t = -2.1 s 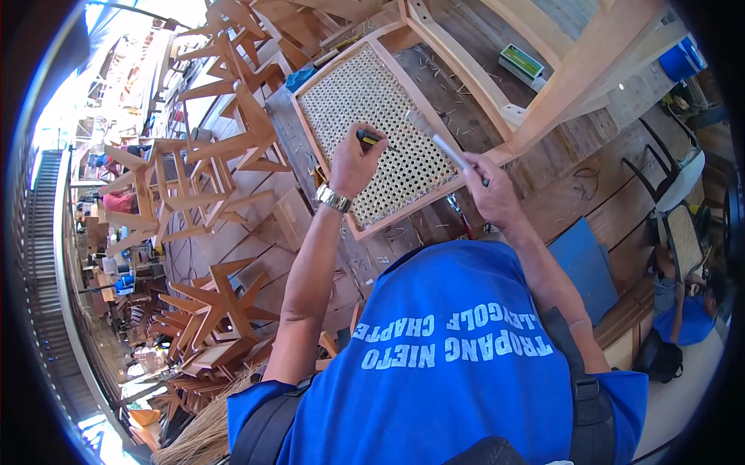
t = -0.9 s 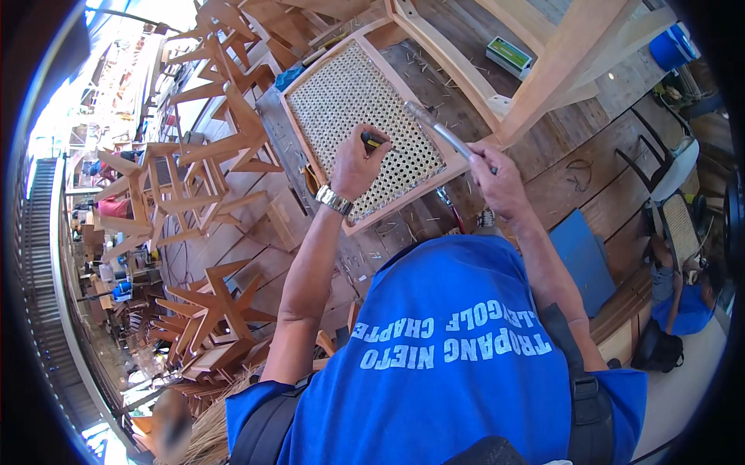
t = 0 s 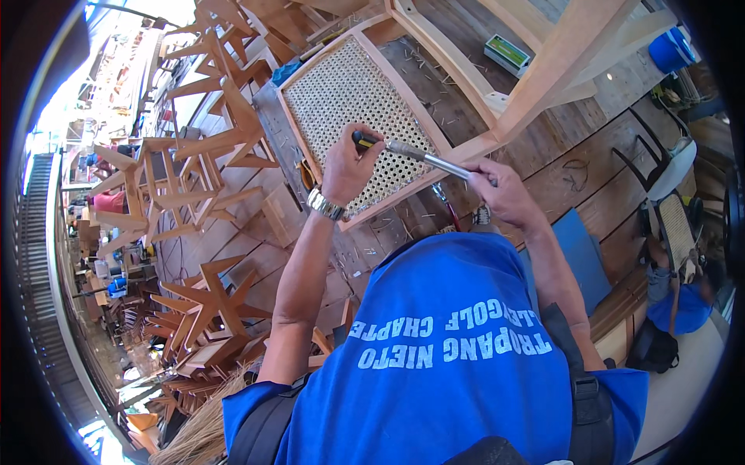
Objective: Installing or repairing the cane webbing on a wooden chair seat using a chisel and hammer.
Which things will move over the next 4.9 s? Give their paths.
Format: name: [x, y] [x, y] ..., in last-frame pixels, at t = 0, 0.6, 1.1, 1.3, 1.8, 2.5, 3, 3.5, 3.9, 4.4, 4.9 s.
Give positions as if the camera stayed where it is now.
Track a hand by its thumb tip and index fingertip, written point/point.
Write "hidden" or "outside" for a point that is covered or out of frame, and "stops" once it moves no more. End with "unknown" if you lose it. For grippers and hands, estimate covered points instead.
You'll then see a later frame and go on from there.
black and yellow screwdriver: [370, 142] [377, 152] [377, 164] [336, 150] [341, 103] [319, 95] [306, 78] [303, 69] [305, 63] [311, 68] [289, 77]
metal-handled hammer: [440, 164] [460, 150] [452, 182] [493, 148] [430, 115] [414, 127] [391, 81] [357, 94] [352, 96] [357, 102] [402, 64]
left hand: [381, 145]/[370, 136] [388, 155]/[379, 147] [386, 166]/[376, 155] [345, 147]/[335, 141] [350, 99]/[336, 98] [330, 91]/[317, 92] [313, 71]/[300, 75] [315, 61]/[303, 65] [314, 57]/[300, 61] [320, 61]/[306, 64] [294, 69]/[284, 74]
right hand: [475, 169]/[465, 160] [484, 174]/[474, 166] [490, 189]/[479, 178] [504, 175]/[495, 161] [452, 129]/[444, 122] [440, 135]/[430, 129] [409, 90]/[405, 86] [368, 97]/[365, 95] [365, 98]/[362, 94] [370, 103]/[365, 99] [417, 78]/[413, 72]

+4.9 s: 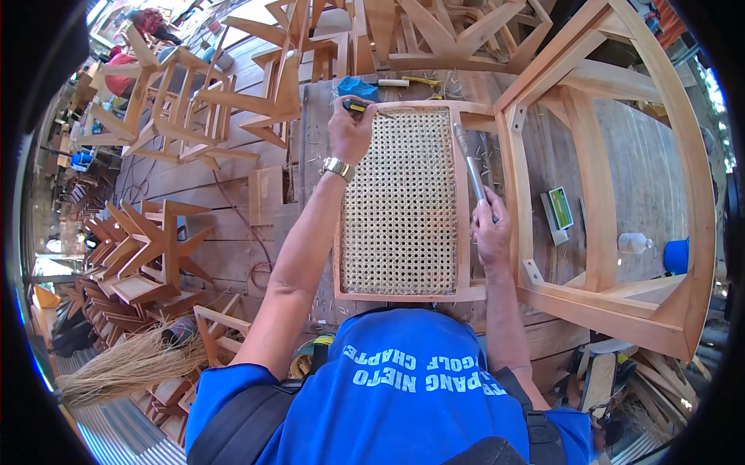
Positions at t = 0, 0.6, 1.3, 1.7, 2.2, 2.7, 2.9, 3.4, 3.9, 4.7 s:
black and yellow screwdriver: [363, 109] [376, 113] [372, 111] [389, 146] [389, 185] [394, 186] [395, 183] [396, 183] [405, 163] [393, 182]
metal-handled hammer: [475, 177] [421, 186] [433, 178] [499, 221] [483, 226] [429, 246] [411, 260] [438, 234] [470, 205] [483, 228]
left hand: [373, 105]/[360, 102] [392, 112]/[376, 106] [387, 110]/[370, 104] [401, 144]/[387, 138] [404, 185]/[392, 176] [406, 188]/[397, 179] [407, 187]/[396, 177] [409, 185]/[398, 175] [416, 169]/[406, 157] [405, 185]/[395, 172]
right hand: [481, 202]/[478, 188] [437, 205]/[433, 191] [449, 201]/[446, 188] [506, 245]/[505, 230] [492, 252]/[490, 235] [437, 268]/[433, 250] [428, 276]/[423, 259] [446, 266]/[445, 248] [479, 233]/[478, 217] [489, 253]/[487, 238]

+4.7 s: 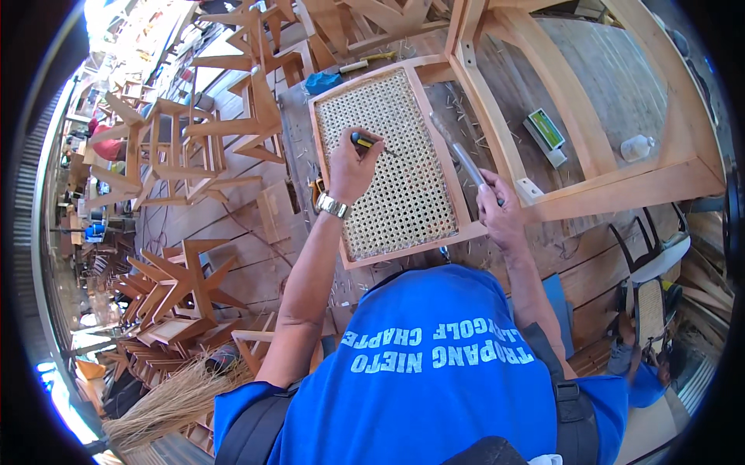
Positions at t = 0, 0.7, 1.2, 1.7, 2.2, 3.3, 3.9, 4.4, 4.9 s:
black and yellow screwdriver: [369, 144] [375, 128] [387, 127] [395, 132] [396, 138] [391, 135] [403, 152] [375, 202] [367, 145]
metal-handled hammer: [468, 163] [458, 153] [456, 156] [451, 172] [480, 167] [443, 179] [458, 201] [516, 216] [485, 188]
left hand: [381, 144]/[368, 135] [386, 130]/[374, 122] [398, 130]/[387, 121] [405, 139]/[390, 130] [408, 143]/[391, 134] [403, 141]/[386, 132] [411, 159]/[397, 150] [385, 198]/[377, 194] [380, 145]/[368, 139]
right hand: [481, 185]/[476, 172] [472, 173]/[467, 164] [467, 178]/[462, 169] [481, 188]/[473, 178] [489, 193]/[486, 180] [469, 194]/[464, 181] [482, 217]/[476, 204] [528, 248]/[524, 228] [498, 218]/[491, 201]

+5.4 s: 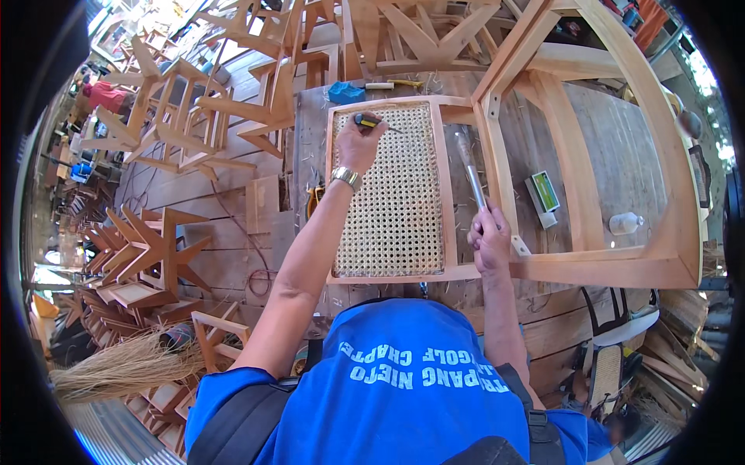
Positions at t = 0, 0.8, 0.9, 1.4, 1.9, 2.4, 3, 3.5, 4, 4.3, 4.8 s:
black and yellow screwdriver: [372, 124] [376, 102] [380, 102] [375, 107] [381, 106] [385, 103] [387, 108] [386, 107] [390, 123] [381, 125] [389, 130]
metal-handled hammer: [475, 184] [405, 168] [419, 147] [410, 171] [395, 174] [399, 173] [405, 170] [420, 151] [479, 177] [473, 184] [428, 181]
left hand: [384, 126]/[375, 120] [389, 104]/[377, 100] [391, 102]/[378, 98] [389, 107]/[377, 101] [395, 106]/[381, 101] [399, 105]/[384, 101] [401, 109]/[388, 104] [399, 107]/[386, 102] [402, 123]/[389, 119] [394, 127]/[382, 124] [403, 133]/[391, 126]
right hand: [483, 208]/[479, 197] [418, 177]/[417, 166] [425, 173]/[423, 162] [422, 187]/[421, 176] [412, 191]/[409, 181] [415, 188]/[410, 176] [417, 182]/[416, 171] [427, 173]/[429, 164] [487, 202]/[487, 189] [482, 209]/[481, 196] [434, 209]/[432, 193]

